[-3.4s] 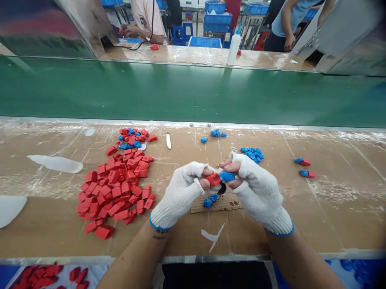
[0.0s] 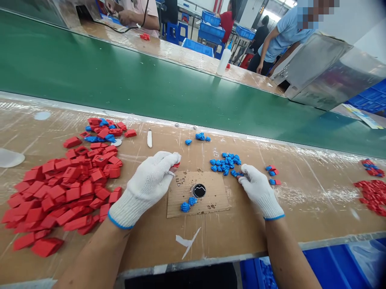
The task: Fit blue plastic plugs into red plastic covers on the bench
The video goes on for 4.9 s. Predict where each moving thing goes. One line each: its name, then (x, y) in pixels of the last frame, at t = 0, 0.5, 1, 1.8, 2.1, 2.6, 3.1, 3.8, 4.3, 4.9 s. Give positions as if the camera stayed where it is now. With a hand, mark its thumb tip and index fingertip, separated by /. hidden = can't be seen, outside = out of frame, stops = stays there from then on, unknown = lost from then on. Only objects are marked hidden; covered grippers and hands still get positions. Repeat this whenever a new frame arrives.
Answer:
red plastic cover: (176, 165) (178, 167) (178, 166) (179, 164) (180, 164) (181, 165) (181, 169) (183, 177) (193, 186) (193, 190)
blue plastic plug: (235, 173) (247, 180) (237, 182) (206, 189) (204, 191) (205, 182) (222, 172) (216, 179) (209, 184) (202, 191)
left hand: (166, 167)/(179, 160) (170, 169)/(182, 162) (168, 168)/(181, 160) (166, 170)/(181, 164) (168, 169)/(181, 163) (168, 169)/(182, 162) (179, 172)/(185, 165) (190, 184)/(180, 172) (198, 193)/(188, 183) (200, 195)/(190, 191)
right hand: (240, 177)/(242, 177) (245, 183)/(244, 175) (237, 185)/(240, 185) (211, 193)/(207, 192) (210, 192)/(205, 192) (205, 186)/(209, 180) (216, 178)/(221, 175) (215, 184)/(223, 183) (209, 189)/(214, 191) (208, 190)/(211, 205)

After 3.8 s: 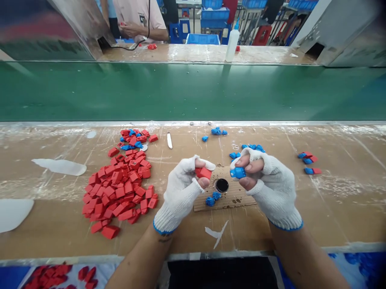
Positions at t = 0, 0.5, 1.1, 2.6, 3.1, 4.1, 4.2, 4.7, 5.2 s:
red plastic cover: (204, 173) (213, 180) (214, 185) hidden (340, 155) stops
blue plastic plug: (238, 173) (229, 178) (223, 185) hidden (333, 156) stops
red plastic cover: hidden hidden hidden hidden (161, 169) (174, 156) (172, 156) (165, 157) (164, 156)
blue plastic plug: hidden hidden hidden (257, 163) (257, 164) hidden hidden (228, 184) (227, 177)
left hand: (211, 179)/(200, 168) (220, 187)/(209, 178) (223, 189)/(213, 186) (157, 164)/(158, 161) (162, 167)/(164, 161) (176, 148)/(176, 150) (180, 152)/(177, 150) (175, 152)/(171, 148) (176, 153)/(173, 148)
right hand: (237, 178)/(245, 176) (231, 183)/(237, 184) (230, 184)/(235, 199) (304, 173)/(316, 168) (263, 169)/(265, 169) (238, 185)/(234, 191) (235, 185)/(235, 194) (230, 184)/(228, 184) (228, 180)/(231, 174)

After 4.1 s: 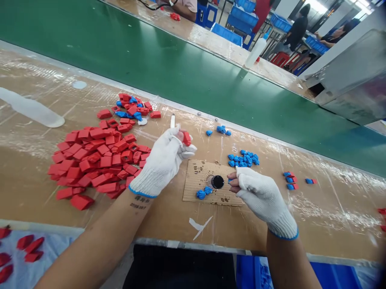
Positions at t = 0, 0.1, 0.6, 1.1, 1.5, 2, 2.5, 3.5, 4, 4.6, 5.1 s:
red plastic cover: (186, 138) (185, 138) (180, 136) (180, 134) (199, 148) (221, 177) (222, 179) (303, 196) (308, 199) (306, 194) (306, 194)
blue plastic plug: hidden hidden (223, 182) (225, 175) (253, 169) (242, 177) (230, 180) (305, 198) (301, 194) (302, 189) (302, 189)
red plastic cover: hidden hidden hidden hidden hidden hidden hidden hidden (153, 152) (192, 152) (182, 143)
left hand: (185, 131)/(183, 134) (188, 137)/(185, 134) (182, 136)/(179, 130) (183, 138)/(181, 130) (204, 155)/(199, 139) (224, 187)/(220, 176) (224, 184)/(222, 181) (148, 153)/(153, 143) (152, 150)/(153, 153) (194, 149)/(193, 146) (191, 145)/(184, 138)
right hand: (235, 185)/(231, 190) (232, 185)/(230, 193) (226, 183)/(226, 182) (226, 178)/(231, 173) (249, 174)/(263, 167) (243, 180)/(253, 181) (233, 183)/(238, 190) (313, 191)/(297, 196) (293, 193)/(302, 196) (258, 181)/(257, 183) (251, 182)/(253, 186)

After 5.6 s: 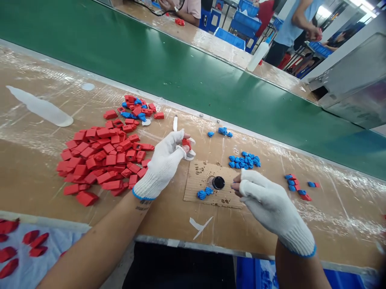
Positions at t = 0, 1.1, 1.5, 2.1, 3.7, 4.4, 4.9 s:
red plastic cover: (186, 144) (194, 147) (213, 170) (217, 181) (310, 205) (310, 210) (310, 210)
blue plastic plug: hidden (243, 171) (245, 177) (230, 182) (305, 204) (303, 208) (303, 208)
red plastic cover: hidden hidden hidden hidden (165, 139) (193, 159) (200, 161)
blue plastic plug: hidden hidden hidden hidden hidden (265, 167) (231, 184)
left hand: (191, 146)/(188, 138) (196, 150)/(190, 142) (220, 179)/(204, 167) (223, 186)/(215, 178) (175, 151)/(180, 142) (199, 158)/(199, 160) (200, 161)/(200, 162)
right hand: (245, 189)/(243, 201) (243, 175)/(254, 171) (240, 180)/(252, 180) (228, 185)/(237, 194) (298, 201)/(304, 205) (263, 172)/(260, 170) (240, 186)/(240, 197)

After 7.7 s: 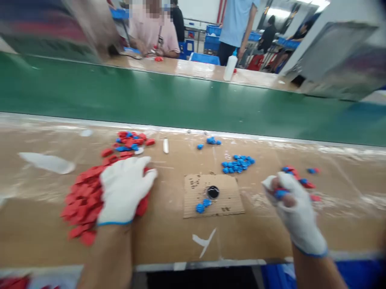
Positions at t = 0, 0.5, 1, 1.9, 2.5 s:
blue plastic plug: (280, 193) (295, 188) (303, 185) stops
red plastic cover: hidden (156, 160) (175, 162) (183, 167) (198, 181)
blue plastic plug: hidden hidden (253, 161) (215, 190) (232, 177)
left hand: (152, 167)/(149, 161) (158, 164)/(156, 156) (174, 168)/(174, 155) (180, 172)/(185, 161) (200, 186)/(200, 179)
right hand: (276, 192)/(275, 198) (306, 184)/(316, 183) (258, 166)/(254, 163) (217, 185)/(220, 195) (233, 177)/(227, 173)

